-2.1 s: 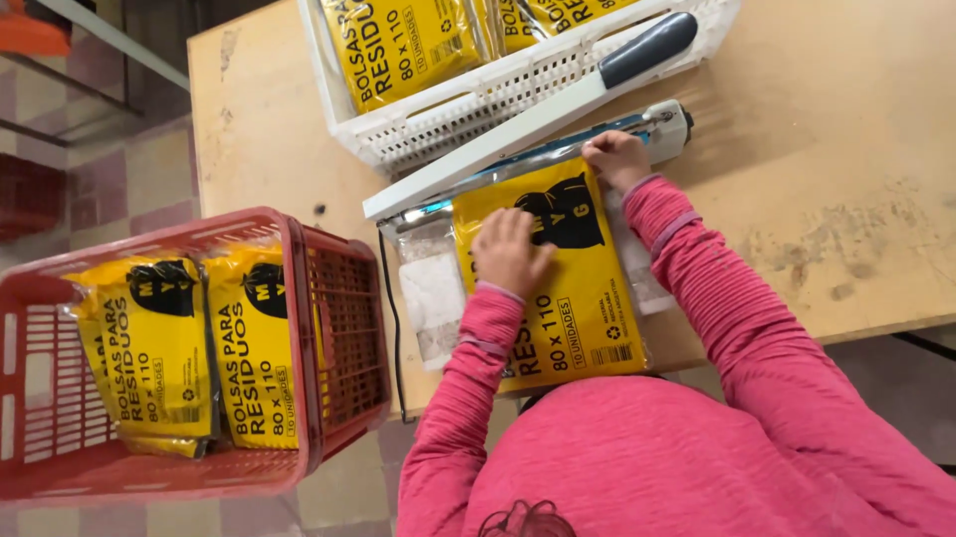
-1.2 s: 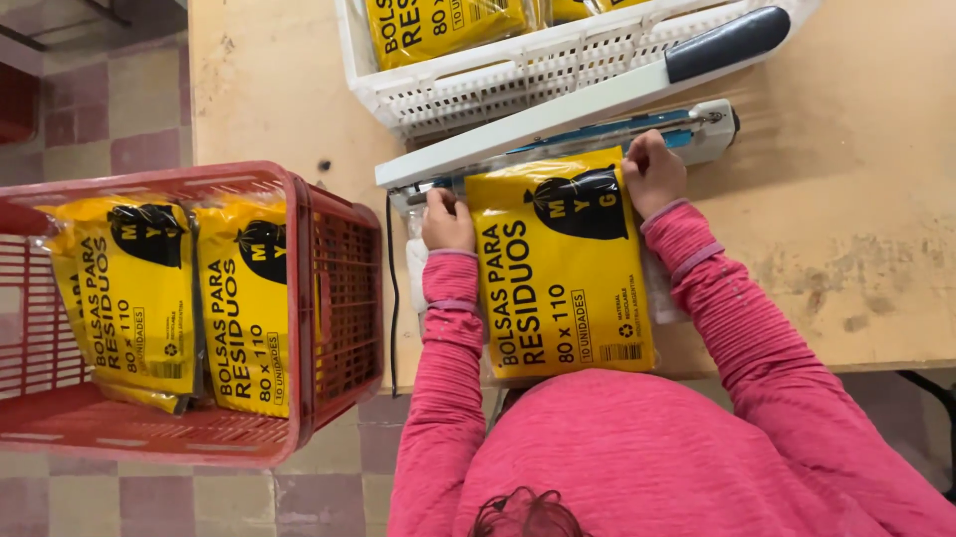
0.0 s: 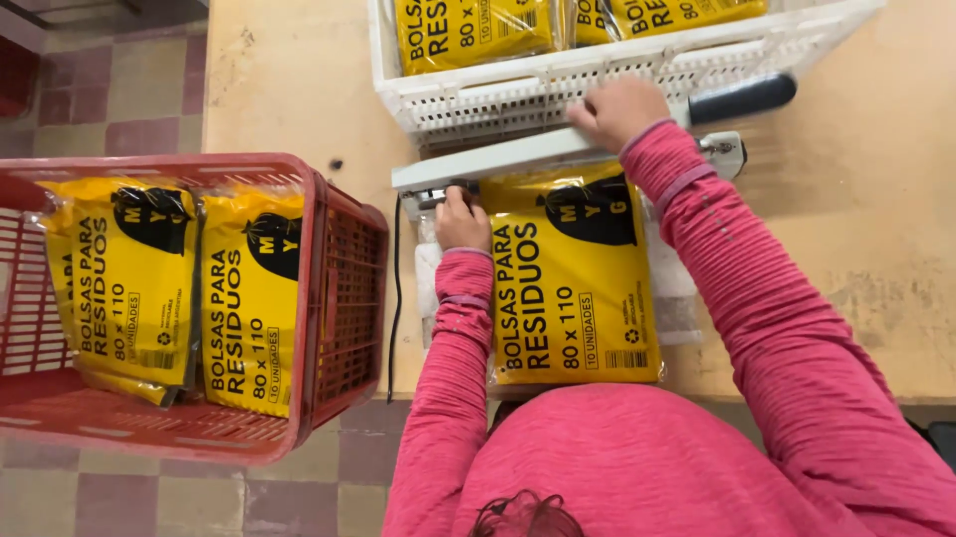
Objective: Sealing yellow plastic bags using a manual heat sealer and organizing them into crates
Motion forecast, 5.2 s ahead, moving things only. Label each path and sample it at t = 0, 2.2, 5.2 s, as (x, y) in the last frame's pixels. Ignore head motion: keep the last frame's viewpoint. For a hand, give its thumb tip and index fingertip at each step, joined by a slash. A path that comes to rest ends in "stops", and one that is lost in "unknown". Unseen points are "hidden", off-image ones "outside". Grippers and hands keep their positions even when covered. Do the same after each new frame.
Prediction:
yellow pack of garbage bags: (571, 277) (594, 250) (598, 313)
heat sealer arm with dark handle: (597, 137) (585, 168) (607, 116)
left hand: (470, 206)/(466, 199) (473, 435)/(579, 368) (392, 407)/(505, 274)
right hand: (563, 105)/(599, 126) (587, 134)/(596, 145) (616, 265)/(642, 252)

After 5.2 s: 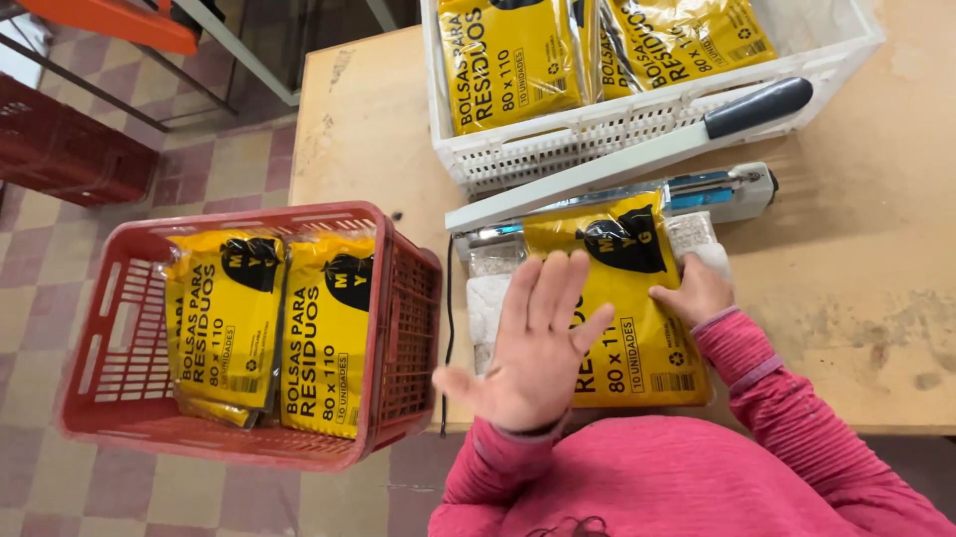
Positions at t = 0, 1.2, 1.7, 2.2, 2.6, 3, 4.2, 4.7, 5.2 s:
yellow pack of garbage bags: (620, 306) (610, 264) outside (654, 19) (654, 19) (654, 19) (654, 19) (654, 19) hidden
yellow pack of garbage bags: (329, 337) (329, 337) (329, 337) (329, 337) (329, 337) (329, 324) (559, 305) (623, 306) (615, 300)
left hand: (440, 381)/(532, 268) (449, 249)/(446, 249) (377, 341)/(384, 346) (294, 323)/(264, 304) (268, 294)/(267, 289) (305, 273)/(283, 268) (470, 311)/(440, 296) (535, 245)/(532, 246) (524, 237)/(522, 237)
right hand: (649, 289)/(673, 277) (686, 264)/(698, 243) (877, 69)/(869, 61) (669, 228)/(656, 218) (654, 319)/(643, 318) (614, 322)/(605, 322) (610, 264)/(618, 222) (669, 229)/(688, 218) (676, 195)/(677, 181)

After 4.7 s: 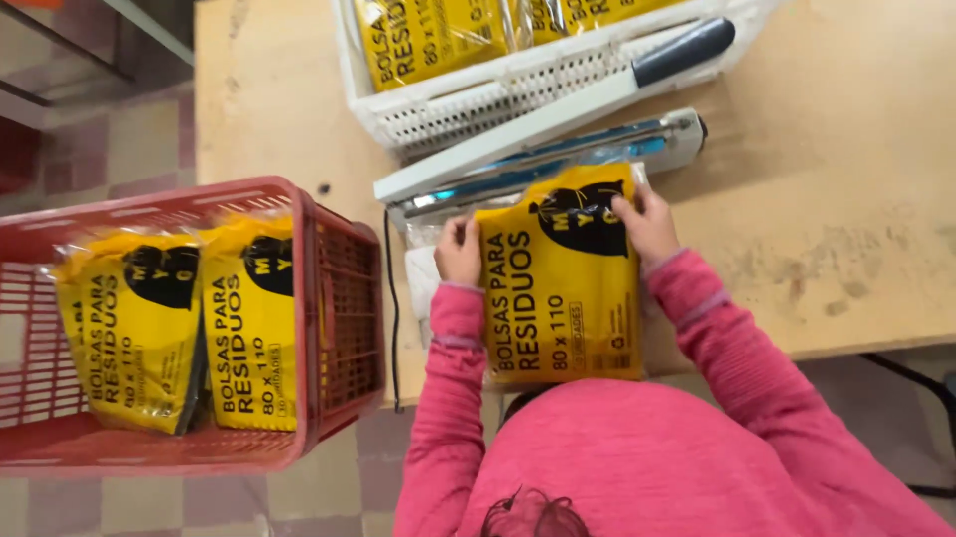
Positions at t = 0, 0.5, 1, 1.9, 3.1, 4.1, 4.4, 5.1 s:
heat sealer arm with dark handle: (557, 115) (557, 115) (557, 115) (557, 115) (557, 115) (557, 115) (557, 115) (553, 154)
left hand: (472, 220)/(469, 221) (461, 212)/(459, 212) (455, 217)/(452, 215) (458, 207)/(454, 207) (463, 223)/(445, 215) (461, 218)/(457, 213) stops
right hand: (603, 196)/(622, 182) (609, 160)/(609, 145) (607, 164)/(609, 154) (598, 170)/(607, 162) (605, 161)/(610, 158) (601, 160)/(597, 156) (602, 154)/(603, 144) (539, 128)/(567, 144)

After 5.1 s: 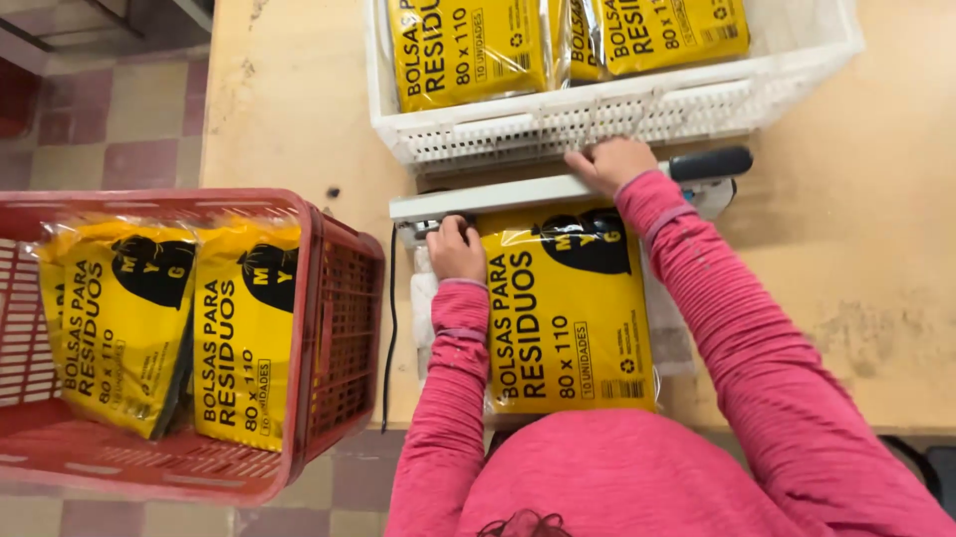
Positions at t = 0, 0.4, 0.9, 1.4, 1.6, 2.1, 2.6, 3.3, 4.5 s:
yellow pack of garbage bags: (568, 310) (567, 317) (567, 320) (567, 317) (565, 315) (565, 305) (561, 302) (571, 293) (664, 4)
heat sealer arm with dark handle: (574, 186) (567, 189) (573, 190) (573, 187) (573, 188) (573, 188) (593, 163) stops
left hand: (471, 233)/(463, 226) (505, 267)/(472, 251) (516, 288)/(484, 285) (515, 278)/(491, 283) (515, 275)/(493, 275) (517, 268)/(496, 276) (503, 292)/(493, 292) (443, 286)/(440, 286) (227, 291)/(191, 293)
right hand: (563, 159)/(589, 177) (559, 169)/(585, 176) (559, 177)/(587, 173) (558, 176)/(587, 172) (558, 175)/(587, 173) (559, 171)/(584, 171) (624, 228)/(636, 204) (640, 306)/(645, 288) (687, 186)/(672, 173)

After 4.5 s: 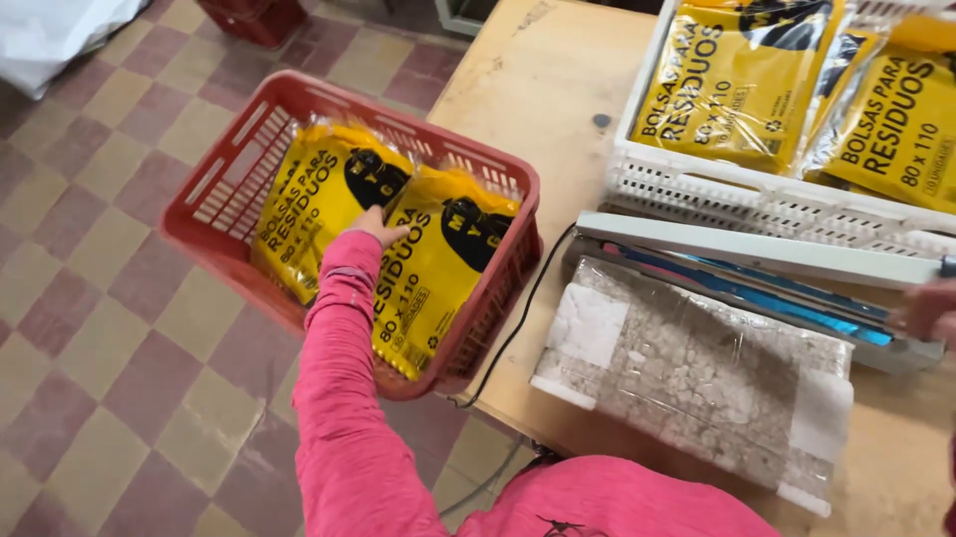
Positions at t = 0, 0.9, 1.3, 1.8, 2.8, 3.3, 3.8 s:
yellow pack of garbage bags: (433, 272) (402, 192) (702, 342) (692, 398) stops
heat sealer arm with dark handle: (807, 254) (807, 254) (807, 254) (807, 254) (807, 254) (807, 254) (787, 272)
left hand: (409, 229)/(379, 218) (395, 183)/(382, 177) (620, 330)/(609, 313) (645, 275)/(636, 281) (621, 273)/(618, 270) (622, 272)/(618, 268) (620, 277)/(612, 262)
right hand: (914, 332)/(897, 312) (695, 399)/(678, 369) (753, 375)/(781, 337) (796, 344)/(801, 343) (796, 318)/(790, 312) (813, 321)/(823, 311) (771, 236)/(797, 258)

